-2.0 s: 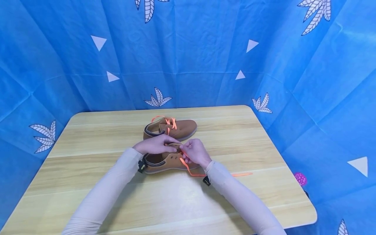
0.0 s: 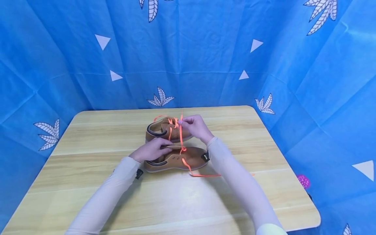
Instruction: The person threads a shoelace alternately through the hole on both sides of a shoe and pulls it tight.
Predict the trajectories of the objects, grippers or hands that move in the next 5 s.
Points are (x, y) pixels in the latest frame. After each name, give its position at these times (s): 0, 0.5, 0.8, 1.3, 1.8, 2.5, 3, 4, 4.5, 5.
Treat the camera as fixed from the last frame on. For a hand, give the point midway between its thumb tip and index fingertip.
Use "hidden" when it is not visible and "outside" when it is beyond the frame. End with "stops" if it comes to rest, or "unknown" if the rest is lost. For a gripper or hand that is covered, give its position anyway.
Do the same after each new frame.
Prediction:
left hand: (171, 150) (171, 150) (172, 150) (172, 149) (171, 149) (172, 148) (172, 149) (175, 160) stops
right hand: (176, 123) (173, 105) (173, 97) (174, 86) (173, 84) (187, 90) (186, 104) (176, 155) (180, 161) (180, 160)

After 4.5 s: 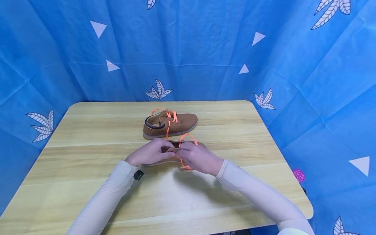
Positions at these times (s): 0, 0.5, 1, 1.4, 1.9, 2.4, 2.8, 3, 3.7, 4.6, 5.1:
orange shoelace: (182, 140) (181, 140) (180, 142) (181, 142) (179, 151) (180, 151) (180, 150) (180, 149) (181, 146) stops
left hand: (173, 155) (172, 156) (170, 148) (172, 150) (170, 149) (167, 146) (162, 134) (158, 127) (139, 112) (133, 121) (133, 136)
right hand: (178, 157) (178, 156) (176, 156) (176, 155) (187, 148) (190, 153) (191, 152) (191, 152) (191, 151) (191, 149) (184, 142)

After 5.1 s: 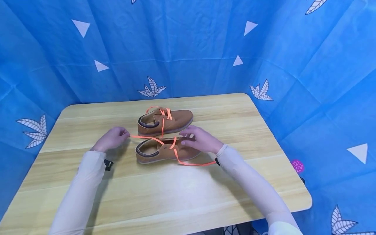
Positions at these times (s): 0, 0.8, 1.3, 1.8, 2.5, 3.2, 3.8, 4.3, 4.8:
left hand: (127, 136) (164, 145) (168, 148) (164, 145) (159, 148) stops
right hand: (178, 141) (171, 147) (173, 146) (172, 146) (167, 151) (169, 149) stops

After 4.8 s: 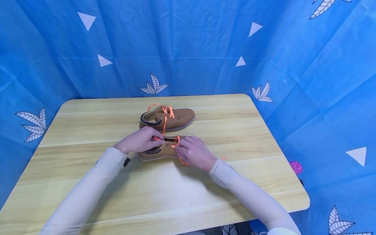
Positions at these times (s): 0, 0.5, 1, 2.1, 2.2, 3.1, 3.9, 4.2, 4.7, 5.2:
orange shoelace: (177, 144) (177, 144) (176, 144) (176, 144) (176, 144) (176, 144) (177, 144) (177, 144) (178, 144) (198, 135)
left hand: (161, 145) (155, 141) (149, 136) (136, 131) (140, 132) (176, 161) (182, 161) (191, 168) (206, 173) (199, 142)
right hand: (174, 150) (177, 147) (187, 148) (209, 165) (210, 166) (211, 179) (209, 192) (212, 185) (213, 155) (184, 149)

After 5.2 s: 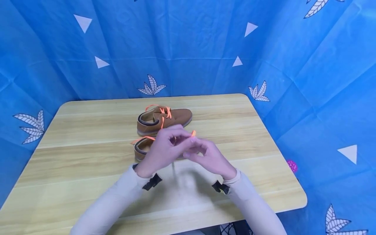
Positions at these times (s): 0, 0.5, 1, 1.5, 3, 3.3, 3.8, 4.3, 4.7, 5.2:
orange shoelace: (193, 134) (174, 142) stops
brown leather shoe: (145, 149) (145, 149) (145, 149) (167, 151) stops
left hand: (194, 140) (178, 108) (170, 120) (165, 142) (164, 138) (160, 143) (162, 145) (166, 142) (163, 144) (159, 142)
right hand: (180, 149) (172, 118) (168, 96) (159, 103) (166, 136) (166, 137) (164, 135) (162, 133) (179, 133) (182, 149)

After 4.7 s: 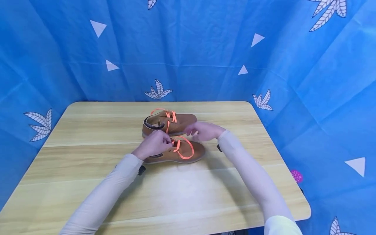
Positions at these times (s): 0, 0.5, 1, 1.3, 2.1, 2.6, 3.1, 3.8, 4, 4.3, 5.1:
orange shoelace: (178, 146) (179, 146) (179, 146) (179, 146) (178, 147) (178, 147) (179, 146) (179, 145) (175, 144) (164, 147) (170, 144)
left hand: (169, 147) (165, 145) (165, 149) (165, 161) (165, 193) (155, 192) (146, 180) (148, 172) (148, 166) (148, 159) (156, 152)
right hand: (185, 137) (186, 152) (188, 151) (187, 151) (187, 151) (187, 151) (189, 149) (183, 142) (168, 144) (161, 148) (163, 140)

